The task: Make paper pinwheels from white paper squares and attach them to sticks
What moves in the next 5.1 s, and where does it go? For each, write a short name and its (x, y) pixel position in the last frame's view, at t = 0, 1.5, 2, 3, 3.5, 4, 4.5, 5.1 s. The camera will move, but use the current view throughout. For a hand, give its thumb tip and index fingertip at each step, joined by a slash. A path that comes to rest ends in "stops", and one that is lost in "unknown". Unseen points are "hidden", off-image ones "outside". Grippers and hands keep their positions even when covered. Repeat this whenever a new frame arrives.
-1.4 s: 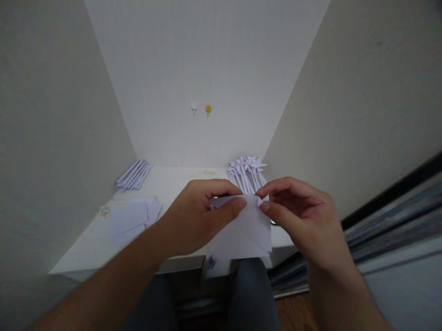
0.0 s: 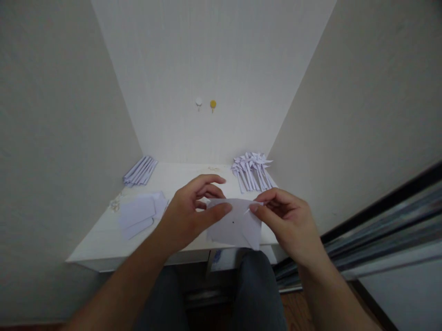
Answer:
white paper square with diagonal cuts: (233, 222) (94, 257) (80, 251) (223, 224) (210, 214) (213, 215) (221, 225) (222, 245)
small white-tipped wooden pin: hidden hidden hidden hidden (233, 182) (233, 189) (237, 189) (237, 197)
left hand: (230, 211)/(223, 193) (100, 245)/(100, 252) (78, 237)/(85, 242) (219, 197)/(223, 200) (209, 185)/(210, 189) (223, 188)/(218, 190) (230, 189)/(224, 191) (233, 195)/(226, 197)

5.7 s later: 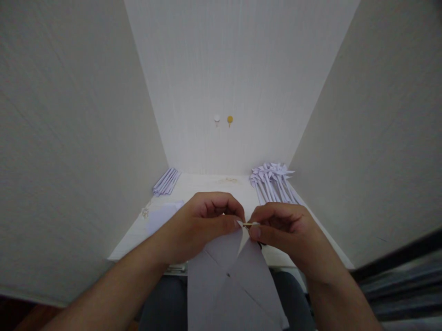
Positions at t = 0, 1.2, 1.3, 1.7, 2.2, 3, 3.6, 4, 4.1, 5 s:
white paper square with diagonal cuts: (229, 275) (227, 268) (226, 268) (230, 266) (230, 262) (232, 266) (237, 253) (226, 248) (225, 248) (224, 252)
small white-tipped wooden pin: (250, 223) (252, 223) (251, 223) (244, 220) (246, 220) (244, 222) (242, 212) (243, 210) (243, 211) (242, 217)
left hand: (247, 224)/(244, 225) (240, 217)/(244, 220) (240, 219)/(244, 220) (235, 215)/(237, 217) (234, 214)/(239, 216) (236, 218)/(240, 219) (235, 208)/(244, 211) (230, 205)/(236, 209) (229, 205)/(236, 211) (234, 210)/(241, 213)
right hand: (245, 238)/(250, 230) (243, 235)/(251, 231) (242, 236)/(250, 233) (241, 222)/(244, 234) (241, 224)/(246, 239) (246, 222)/(248, 250) (245, 212)/(248, 239) (244, 213)/(248, 236) (244, 214)/(247, 237) (243, 219)/(250, 246)

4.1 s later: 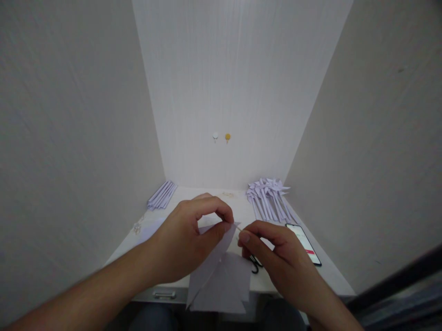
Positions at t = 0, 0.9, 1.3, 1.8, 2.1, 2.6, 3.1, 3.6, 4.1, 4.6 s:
white paper square with diagonal cuts: (220, 269) (218, 274) (217, 275) (224, 268) (227, 256) (224, 269) (223, 280) (218, 280) (220, 277) (222, 275)
small white-tipped wooden pin: (238, 229) (238, 235) (237, 232) (235, 230) (239, 231) (241, 240) (238, 234) (236, 234) (234, 233) (232, 230)
left hand: (226, 222)/(232, 229) (229, 229)/(237, 231) (227, 227)/(234, 230) (225, 226)/(233, 231) (226, 224)/(234, 231) (229, 230)/(234, 234) (231, 231)/(237, 233) (229, 230)/(233, 230) (226, 230)/(231, 230) (224, 226)/(232, 225)
right hand: (239, 233)/(242, 257) (239, 238)/(245, 268) (241, 234)/(248, 263) (239, 233)/(248, 259) (242, 234)/(246, 259) (241, 243)/(247, 270) (241, 240)/(248, 268) (240, 238)/(244, 268) (238, 238)/(247, 266) (236, 234)/(254, 263)

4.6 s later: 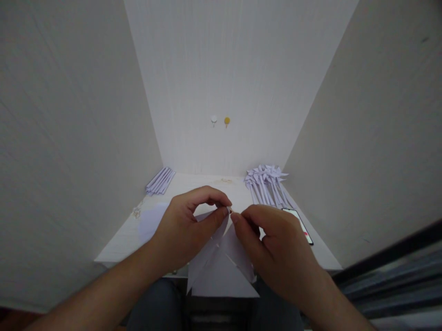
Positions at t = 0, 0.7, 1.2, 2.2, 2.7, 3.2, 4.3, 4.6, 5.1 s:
white paper square with diagonal cuts: (221, 254) (221, 240) (223, 237) (226, 239) (231, 247) (226, 254) (215, 274) (212, 266) (221, 245)
small white-tipped wooden pin: (231, 212) hidden hidden (241, 207) (241, 204) (241, 215) (236, 225) (235, 221) (233, 222)
left hand: (223, 208)/(231, 207) (222, 204)/(227, 203) (227, 208)/(227, 206) (229, 210)/(233, 212) (232, 207)/(228, 210) (239, 211)/(229, 209) (235, 225)/(230, 221) (228, 220)/(235, 213) (225, 220)/(233, 223)
right hand: (235, 216)/(252, 243) (235, 212)/(240, 238) (235, 219)/(245, 242) (240, 210)/(237, 220) (242, 209)/(239, 217) (239, 218)/(238, 232) (237, 222)/(246, 258) (238, 218)/(243, 250) (236, 223)/(244, 251)

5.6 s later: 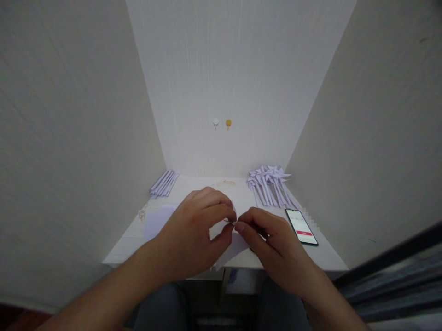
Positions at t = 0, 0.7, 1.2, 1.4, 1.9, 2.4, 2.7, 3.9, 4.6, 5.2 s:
white paper square with diagonal cuts: (230, 246) (238, 245) (235, 241) (231, 240) (222, 261) (220, 271) (218, 275) (218, 274) (219, 268) (219, 269)
small white-tipped wooden pin: (234, 223) hidden hidden hidden (237, 222) (241, 228) (240, 228) (238, 232) (236, 228) (237, 229)
left hand: (228, 224)/(235, 224) (222, 208)/(231, 216) (230, 218)/(234, 218) (232, 215)/(235, 221) (234, 217)/(234, 235) (236, 229)/(232, 248) (236, 234)/(229, 228) (235, 232)/(232, 232) (233, 225)/(230, 225) (235, 227)/(231, 226)
right hand: (236, 224)/(238, 238) (254, 222)/(252, 235) (253, 222)/(252, 236) (247, 218)/(247, 233) (246, 221)/(244, 240) (246, 232)/(249, 246) (243, 233)/(246, 249) (244, 230)/(242, 246) stops

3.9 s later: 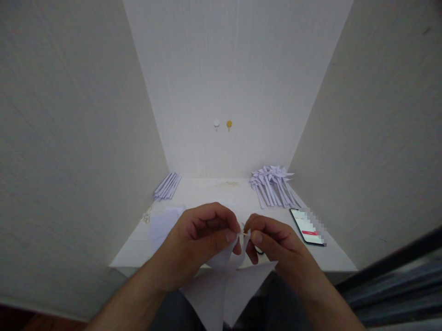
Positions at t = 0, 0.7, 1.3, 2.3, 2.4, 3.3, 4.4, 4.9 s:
left hand: (242, 235)/(239, 234) (240, 227)/(236, 227) (241, 229)/(237, 228) (242, 234)/(241, 234) (242, 234)/(240, 232) (240, 231)/(235, 231) (237, 226)/(234, 226) (238, 227)/(231, 225)
right hand: (250, 232)/(248, 248) (246, 232)/(246, 248) (249, 232)/(248, 250) (251, 233)/(250, 248) (251, 234)/(250, 248) (251, 232)/(250, 250) (243, 231)/(246, 249) (239, 236)/(246, 250)

